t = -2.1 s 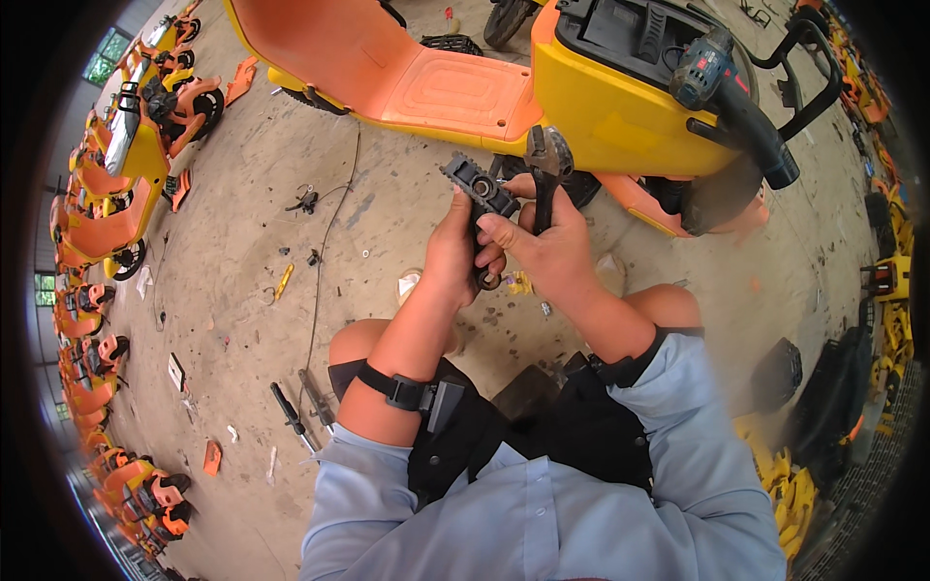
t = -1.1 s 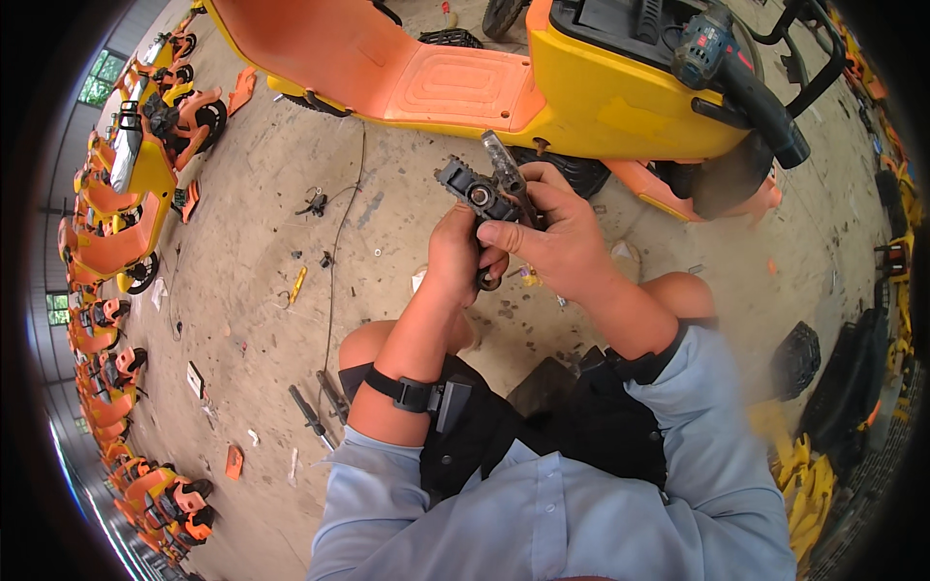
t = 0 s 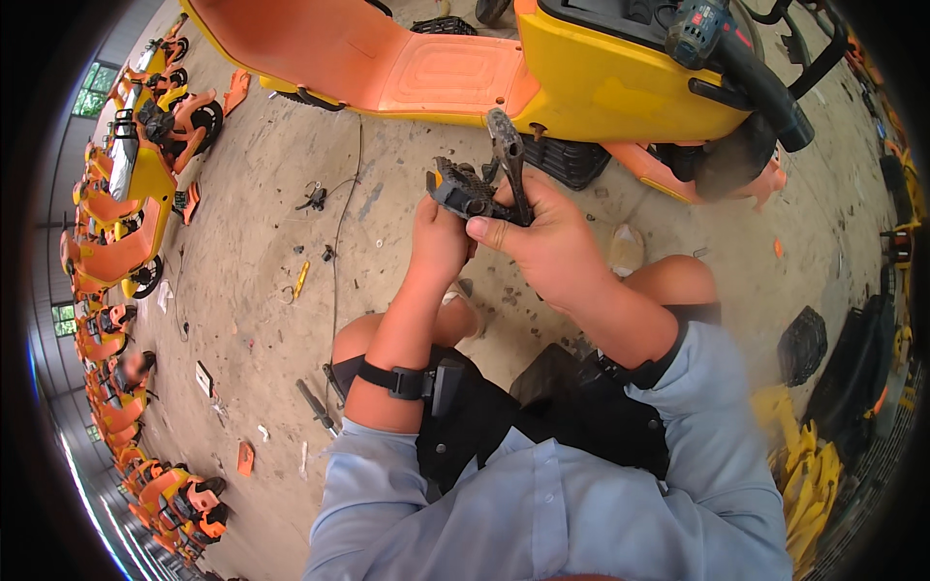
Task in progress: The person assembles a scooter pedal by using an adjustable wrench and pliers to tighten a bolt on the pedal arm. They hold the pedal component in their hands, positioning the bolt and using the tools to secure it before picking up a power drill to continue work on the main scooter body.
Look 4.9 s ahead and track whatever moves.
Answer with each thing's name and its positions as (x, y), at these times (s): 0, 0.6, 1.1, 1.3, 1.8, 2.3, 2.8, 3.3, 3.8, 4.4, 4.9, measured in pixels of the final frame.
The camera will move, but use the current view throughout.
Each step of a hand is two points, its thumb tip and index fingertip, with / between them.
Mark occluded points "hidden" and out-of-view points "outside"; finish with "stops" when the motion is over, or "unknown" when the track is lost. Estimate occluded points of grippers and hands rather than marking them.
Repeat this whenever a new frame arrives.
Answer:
black pedal with crank arm: (464, 195) (468, 192) (466, 197) (469, 194) (489, 167) (494, 160) (513, 169) (539, 193) (528, 171) (543, 161) (526, 153)
black adjustable wrench: (511, 163) (524, 160) (513, 175) (523, 171) (545, 191) (571, 172) (568, 172) (593, 233) (582, 207) (579, 167) (570, 159)
left hand: (455, 189)/(472, 201) (462, 200)/(483, 222) (425, 187)/(491, 213) (430, 190)/(494, 219) (462, 182)/(475, 193) (496, 185)/(470, 183) (515, 189)/(500, 194) (446, 248)/(421, 167) (348, 284)/(337, 224) (257, 309)/(238, 233) (164, 409)/(111, 277)
right hand: (471, 218)/(490, 211) (469, 214)/(496, 196) (464, 237)/(491, 207) (461, 229)/(491, 200) (512, 159)/(516, 182) (530, 165)/(540, 162) (529, 162)/(536, 163) (541, 170)/(540, 165) (545, 157)/(556, 165) (556, 148)/(559, 150) (532, 152)/(535, 153)

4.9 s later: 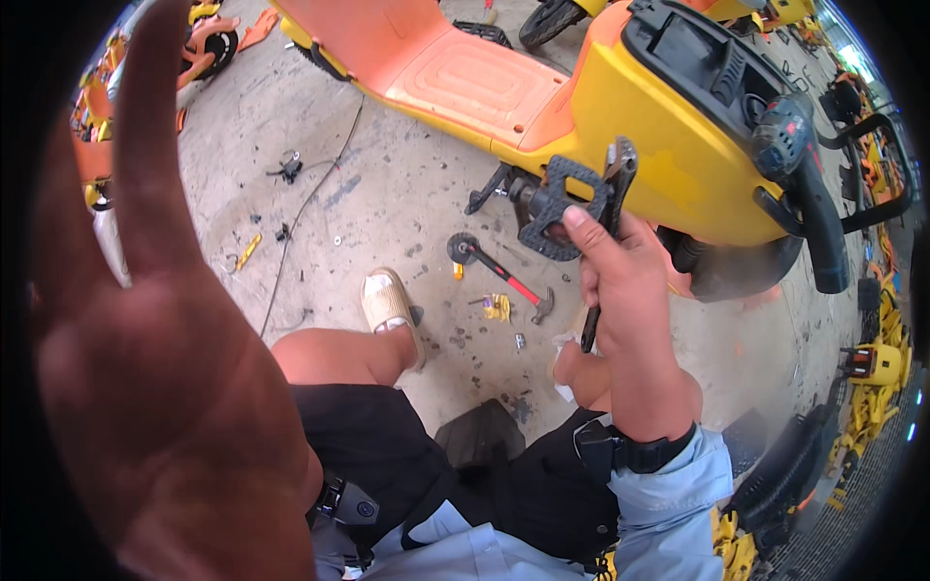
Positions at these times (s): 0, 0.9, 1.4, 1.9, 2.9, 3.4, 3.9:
black pedal with crank arm: (559, 208) (458, 234) (435, 246) (442, 255) (459, 242) (460, 244) (444, 217)
black adjustable wrench: (607, 232) (580, 226) (538, 273) (525, 273) (531, 261) stops
right hand: (570, 210)/(567, 211) (561, 247)/(530, 230) (529, 294)/(540, 273) (516, 300)/(525, 284) (517, 281)/(525, 279) (515, 281)/(524, 279) (537, 283)/(543, 265)

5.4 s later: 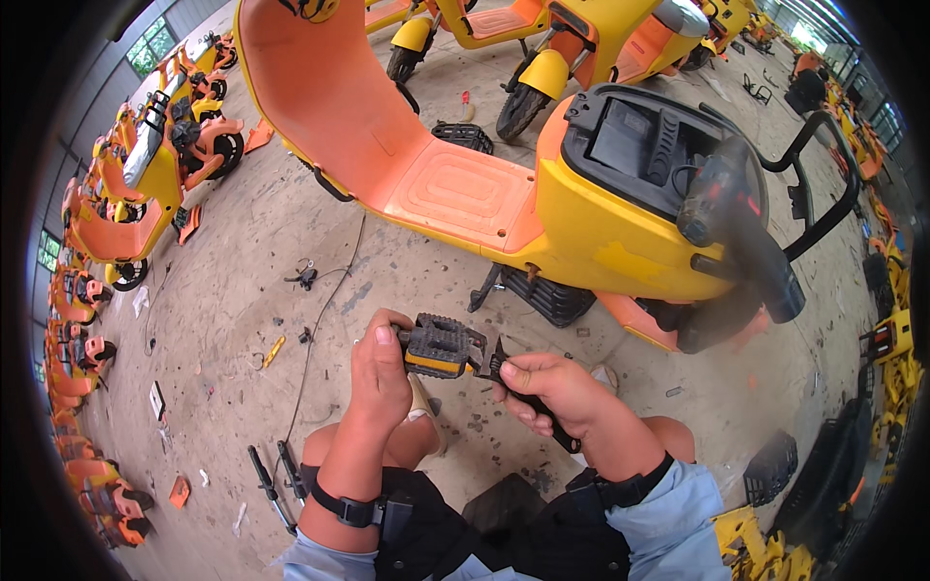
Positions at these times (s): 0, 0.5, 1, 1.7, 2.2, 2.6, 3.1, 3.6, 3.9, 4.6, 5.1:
black pedal with crank arm: (437, 346) (448, 342) (470, 341) (507, 306) (495, 306) (490, 307) (474, 319) (472, 313) (450, 300) (451, 293) (464, 298)
black adjustable wrench: (529, 397) (545, 347) (523, 382) (550, 344) (538, 331) (536, 331) (522, 339) (522, 332) (529, 330) (501, 332) (504, 333)
left hand: (384, 325)/(410, 333) (400, 318)/(414, 321) (429, 345)/(436, 330) (484, 350)/(485, 350) (458, 331)/(466, 355) (452, 328)/(458, 356) (441, 330)/(437, 352) (429, 320)/(436, 349) (421, 318)/(434, 345) (429, 323)/(423, 336) (445, 330)/(431, 339)
right hand: (505, 366)/(502, 397) (544, 319)/(529, 343) (508, 324)/(501, 347) (536, 311)/(533, 323) (506, 321)/(514, 312) (501, 327)/(509, 306) (496, 328)/(501, 332) (493, 326)/(500, 327) (520, 312)/(514, 308) (504, 350)/(503, 343) (495, 341)/(509, 361)

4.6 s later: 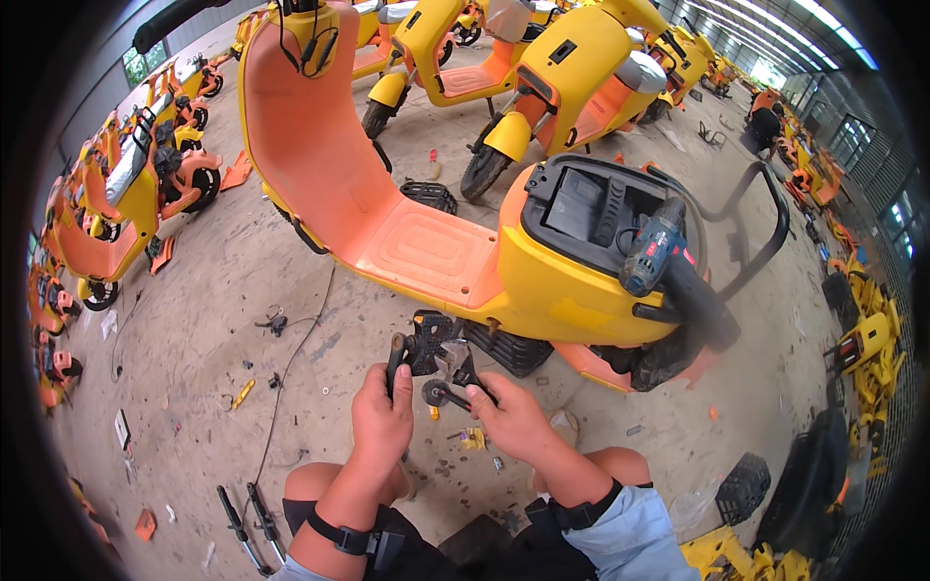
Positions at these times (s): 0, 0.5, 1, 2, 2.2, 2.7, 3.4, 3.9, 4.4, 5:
black pedal with crank arm: (423, 343) (435, 347) (437, 348) (439, 343) (442, 346) (444, 355) (443, 361) (442, 369) (438, 369) (446, 423)
black adjustable wrench: (468, 378) (470, 379) (472, 378) (473, 373) (476, 372) (476, 373) (471, 372) (469, 383) (474, 387) (487, 421)
left hand: (405, 369)/(398, 381) (418, 375)/(405, 384) (419, 376)/(407, 385) (420, 372)/(408, 380) (427, 375)/(413, 383) (433, 382)/(417, 388) (436, 389)/(418, 394) (435, 391)/(413, 397) (427, 389)/(405, 398) (430, 435)/(393, 422)
right hand: (471, 393)/(470, 388) (462, 385)/(475, 404) (464, 383)/(484, 404) (474, 379)/(486, 399) (474, 378)/(488, 397) (468, 382)/(486, 397) (460, 379)/(476, 399) (469, 400)/(488, 393) (468, 399)/(483, 395) (494, 433)/(501, 422)

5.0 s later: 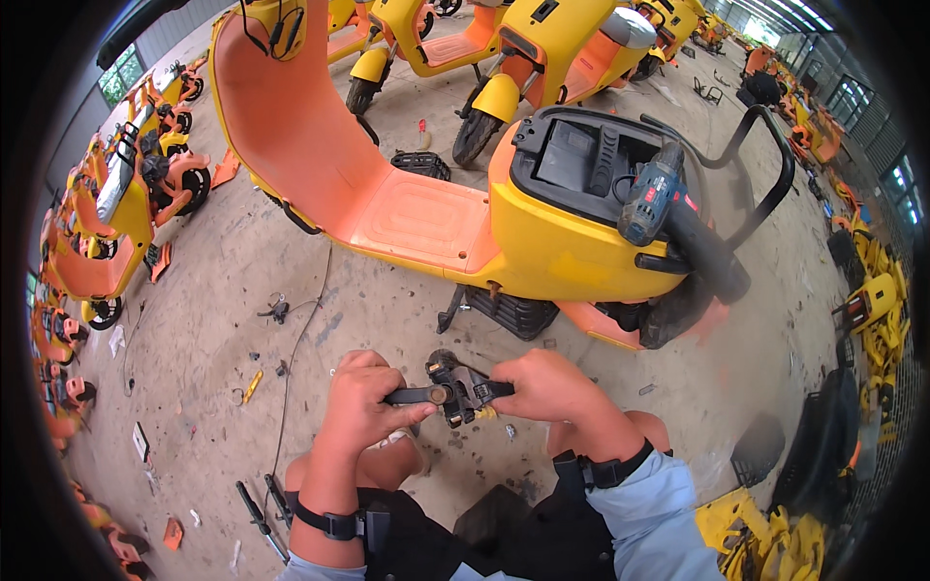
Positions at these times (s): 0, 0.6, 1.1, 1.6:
black pedal with crank arm: (448, 394) (453, 432) (457, 462) (441, 388)
black adjustable wrench: (491, 389) (491, 429) (497, 462) (488, 403)
left hand: (432, 408)/(393, 397) (439, 451)/(414, 438) (440, 481)/(424, 468) (436, 434)/(415, 440)
right hand: (499, 401)/(505, 389) (495, 444)/(500, 433) (501, 476)/(505, 467) (475, 434)/(486, 430)

